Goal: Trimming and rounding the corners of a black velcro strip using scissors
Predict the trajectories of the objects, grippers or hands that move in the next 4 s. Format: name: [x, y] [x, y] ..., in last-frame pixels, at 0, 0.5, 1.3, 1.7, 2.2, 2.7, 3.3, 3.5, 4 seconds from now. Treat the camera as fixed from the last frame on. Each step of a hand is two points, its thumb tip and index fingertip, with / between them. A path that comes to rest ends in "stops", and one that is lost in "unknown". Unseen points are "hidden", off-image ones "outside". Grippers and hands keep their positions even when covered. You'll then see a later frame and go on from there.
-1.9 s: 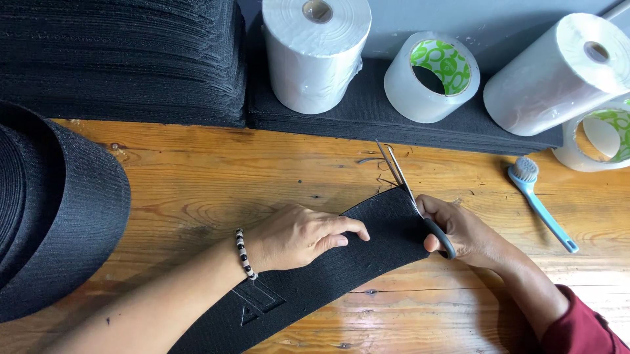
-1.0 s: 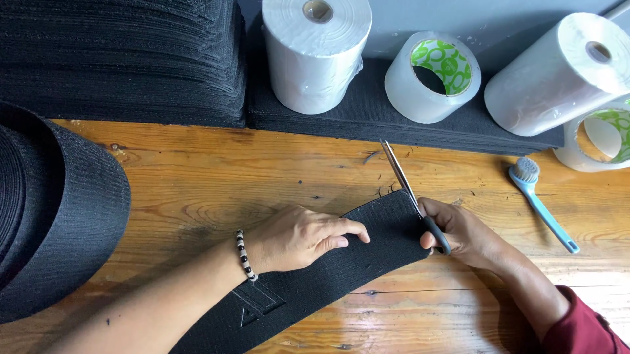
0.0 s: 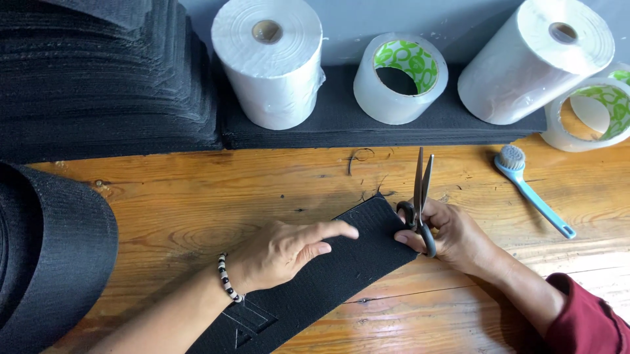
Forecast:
scissors with dark handles: [417, 211] [421, 223] [431, 198] [418, 203] [412, 207] stops
left hand: [329, 250]/[353, 227] [328, 246]/[338, 226] [326, 237]/[322, 235] [327, 238]/[324, 235] [329, 239]/[323, 235] [330, 241]/[327, 232] [330, 242]/[331, 228] stops
right hand: [399, 237]/[401, 223] [398, 243]/[407, 226] [418, 234]/[422, 219] [421, 244]/[423, 226] [424, 238]/[419, 232] [422, 252]/[424, 229] [421, 254]/[435, 227] stops

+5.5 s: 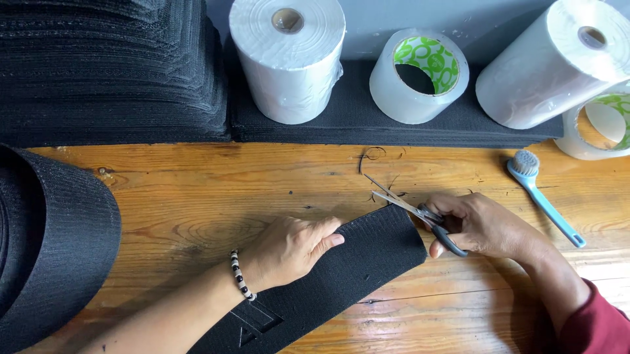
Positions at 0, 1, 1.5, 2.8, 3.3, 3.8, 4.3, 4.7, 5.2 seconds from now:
scissors with dark handles: [415, 211] [414, 212] [422, 209] [417, 217] [417, 217] [417, 216] [415, 215] [416, 215] [431, 205]
right hand: [427, 255]/[437, 229] [430, 240]/[439, 242] [438, 254]/[450, 230] [433, 260]/[449, 232] [429, 258]/[452, 228] [429, 257]/[451, 228] [425, 257]/[448, 226] [429, 257]/[451, 228] [445, 249]/[449, 228]

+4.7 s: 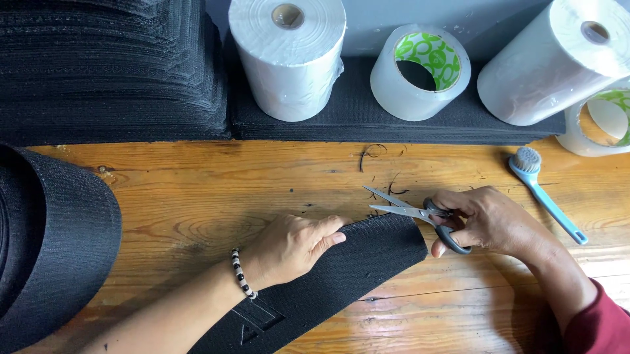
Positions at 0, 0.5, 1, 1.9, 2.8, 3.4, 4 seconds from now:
scissors with dark handles: [417, 212] [433, 203] [426, 218] [420, 223] [427, 196] [422, 192] [421, 191]
left hand: [341, 239]/[349, 224] [341, 239]/[343, 226] [341, 240]/[353, 222] [338, 241]/[352, 226] [340, 233]/[351, 223] [346, 234]/[372, 220] [346, 237]/[362, 191]
right hand: [430, 254]/[453, 225] [447, 247]/[451, 226] [441, 234]/[459, 232] [435, 249]/[461, 230] [401, 212]/[403, 200] [398, 208]/[402, 197] [395, 204]/[400, 195]

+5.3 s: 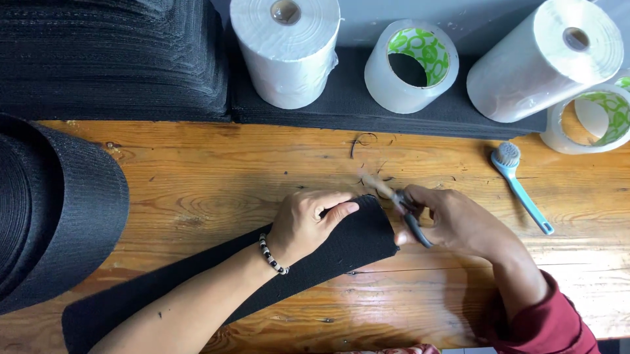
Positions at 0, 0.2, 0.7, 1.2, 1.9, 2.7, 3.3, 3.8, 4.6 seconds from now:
left hand: [355, 203]/[352, 196] [354, 206]/[352, 203] [353, 207]/[348, 206] [354, 208]/[348, 209] [356, 209]/[345, 214] [355, 210]/[351, 205] [355, 209]/[345, 214] [355, 209]/[349, 211] [355, 209]/[350, 209]
right hand: [390, 236]/[405, 219] [401, 247]/[415, 217] [402, 249]/[414, 219] [402, 252]/[419, 220] [404, 250]/[424, 221] [403, 249]/[424, 219] [398, 250]/[419, 221] [402, 249]/[423, 220] [399, 247]/[419, 217]

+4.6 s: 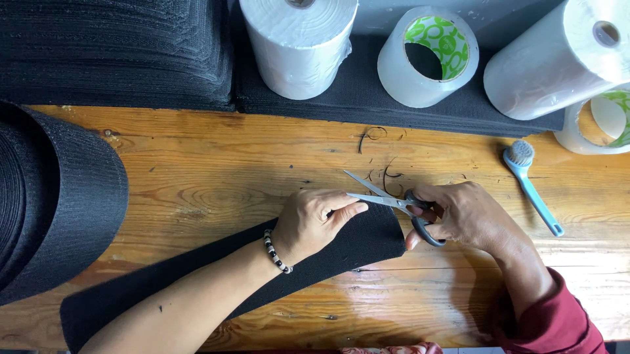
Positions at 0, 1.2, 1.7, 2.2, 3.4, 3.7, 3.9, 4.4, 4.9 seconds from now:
scissors with dark handles: [398, 204] [398, 202] [429, 174] [415, 187] [412, 174] [417, 178] [423, 174] [415, 184] [409, 184]
left hand: [364, 207]/[358, 207] [365, 206]/[356, 211] [362, 201]/[359, 192] [363, 197]/[360, 192] [349, 182]/[310, 197] [347, 177]/[309, 197] [346, 174]/[308, 196] [347, 173]/[319, 190] [343, 174]/[327, 183]
right hand: [406, 246]/[427, 216] [406, 240]/[430, 216] [410, 210]/[421, 198] [389, 214]/[391, 203] [386, 201]/[388, 196] [389, 198]/[393, 192] [392, 199]/[395, 191] [398, 221]/[404, 212] [395, 219]/[403, 210]

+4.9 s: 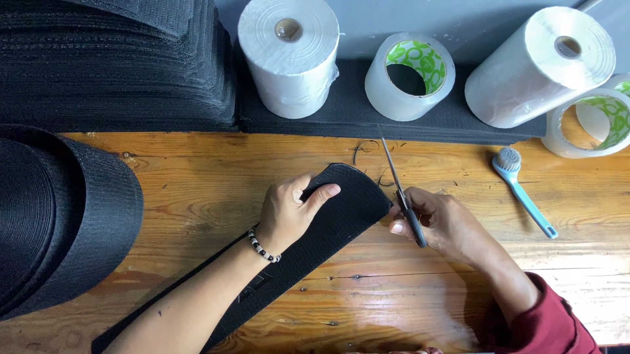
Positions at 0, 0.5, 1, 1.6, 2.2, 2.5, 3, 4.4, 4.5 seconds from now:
scissors with dark handles: [401, 192] [401, 183] [392, 170] [382, 191] [393, 183] [401, 182] [403, 183] [391, 186] [385, 190]
left hand: [336, 183]/[323, 193] [338, 187]/[316, 199] [329, 179]/[300, 203] [303, 185]/[297, 179] [314, 189]/[305, 176] [318, 195]/[307, 182] [319, 194]/[312, 177] [308, 189]/[301, 178] [305, 189]/[296, 178]
right hand: [388, 225]/[396, 217] [374, 208]/[377, 208] [370, 197]/[373, 195] [363, 220]/[371, 213] [361, 207]/[368, 207] [367, 204]/[375, 213] [369, 201]/[377, 211] [365, 211]/[369, 205] [366, 217]/[368, 209]

